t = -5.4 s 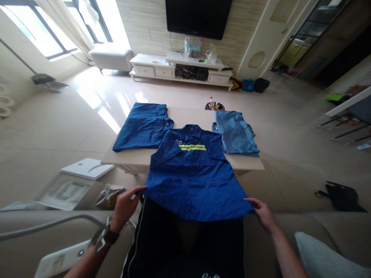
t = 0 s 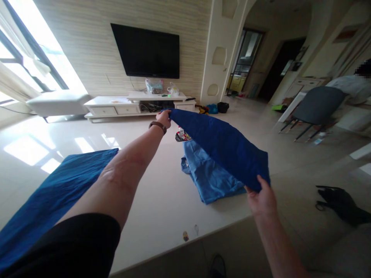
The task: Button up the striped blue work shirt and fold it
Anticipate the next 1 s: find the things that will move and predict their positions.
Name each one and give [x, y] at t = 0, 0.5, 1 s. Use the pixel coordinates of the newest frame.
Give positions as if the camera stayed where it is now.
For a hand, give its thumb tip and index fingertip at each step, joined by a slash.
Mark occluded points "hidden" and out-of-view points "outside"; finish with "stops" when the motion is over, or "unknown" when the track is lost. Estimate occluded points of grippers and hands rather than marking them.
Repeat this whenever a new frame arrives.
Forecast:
striped dark blue work shirt: [223, 147] [210, 169] [209, 171]
left hand: [172, 108]/[172, 110] [188, 155]/[187, 154] [191, 152]/[186, 145]
right hand: [254, 175]/[257, 173] [208, 203]/[207, 205] [196, 206]/[195, 212]

